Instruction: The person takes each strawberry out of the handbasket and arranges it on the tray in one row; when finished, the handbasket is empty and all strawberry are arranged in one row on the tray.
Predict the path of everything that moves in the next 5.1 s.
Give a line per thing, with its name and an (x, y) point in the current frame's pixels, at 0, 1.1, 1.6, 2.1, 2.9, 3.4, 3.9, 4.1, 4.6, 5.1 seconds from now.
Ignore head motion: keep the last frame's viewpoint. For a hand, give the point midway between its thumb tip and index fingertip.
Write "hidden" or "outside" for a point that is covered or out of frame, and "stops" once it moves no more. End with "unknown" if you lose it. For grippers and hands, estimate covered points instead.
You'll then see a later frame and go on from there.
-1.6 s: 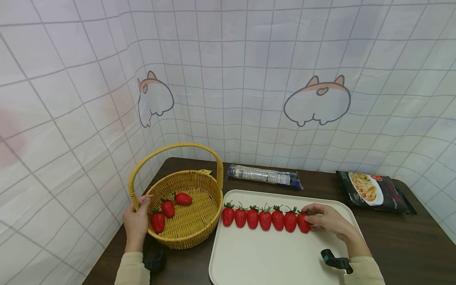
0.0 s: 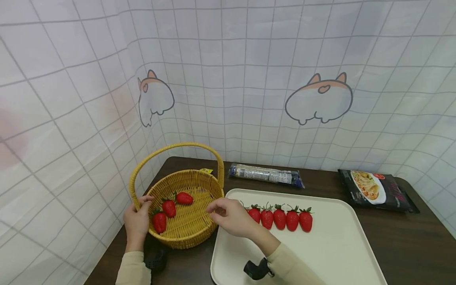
red strawberry: (159, 222) (159, 222) (158, 224) (160, 228) (165, 231) (169, 225) (176, 223) (182, 219) (205, 212) (236, 212)
right hand: (209, 211) (168, 216) (164, 217) (163, 220) (165, 227) (167, 219) (171, 211) (178, 208) (204, 202) (233, 202)

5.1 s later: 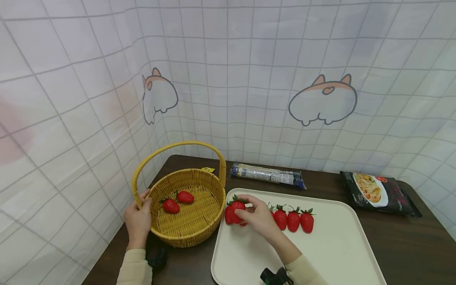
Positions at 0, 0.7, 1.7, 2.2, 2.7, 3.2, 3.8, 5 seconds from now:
red strawberry: (237, 211) (281, 200) (323, 210) (326, 221) (324, 224) stops
right hand: (235, 202) (277, 190) (318, 201) (321, 210) (319, 214) (316, 214) (323, 193) (220, 194)

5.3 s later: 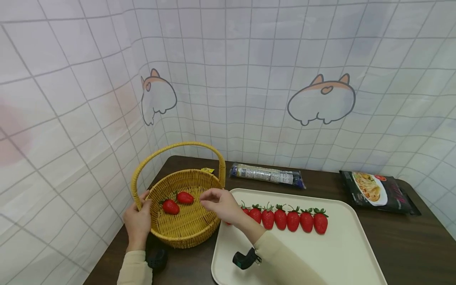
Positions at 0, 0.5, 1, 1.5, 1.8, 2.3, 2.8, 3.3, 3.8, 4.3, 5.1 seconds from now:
red strawberry: (185, 198) (185, 198) (183, 197) (182, 199) (181, 207) (179, 212) (181, 216) (185, 207) (216, 211) (247, 222) (306, 218)
right hand: (201, 198) (187, 195) (183, 191) (181, 199) (179, 202) (177, 209) (179, 212) (184, 202) (213, 204) (245, 214) (301, 209)

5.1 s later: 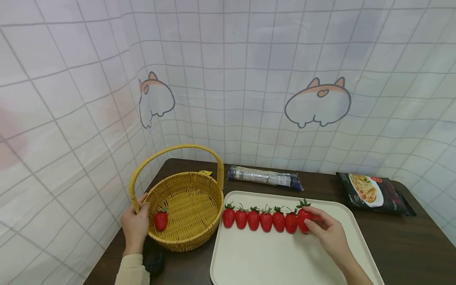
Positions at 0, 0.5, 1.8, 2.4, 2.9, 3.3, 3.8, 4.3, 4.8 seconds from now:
red strawberry: (304, 219) (334, 219) (333, 228) stops
right hand: (299, 210) (329, 209) (330, 221) (333, 221) (324, 207) (275, 199) (221, 200) (189, 208) (176, 203)

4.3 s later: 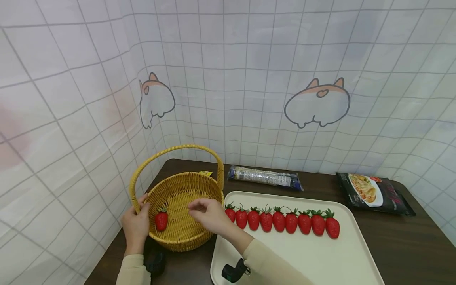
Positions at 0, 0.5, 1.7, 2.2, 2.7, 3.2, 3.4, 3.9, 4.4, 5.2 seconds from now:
red strawberry: (161, 221) (161, 221) (159, 225) (163, 232) (169, 229) (191, 207) (206, 206) (233, 211) (265, 217) (322, 223)
right hand: (189, 208) (176, 203) (163, 218) (162, 226) (166, 224) (188, 201) (203, 198) (231, 202) (263, 207) (319, 212)

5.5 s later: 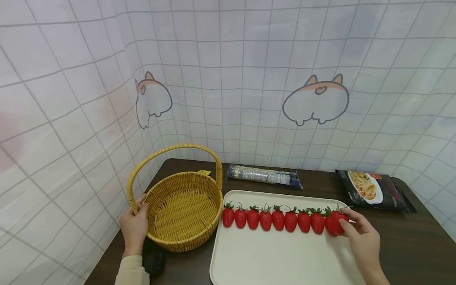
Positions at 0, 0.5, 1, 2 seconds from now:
red strawberry: (337, 222) (354, 228) (354, 227) (348, 228)
right hand: (336, 209) (349, 214) (349, 216) (344, 216)

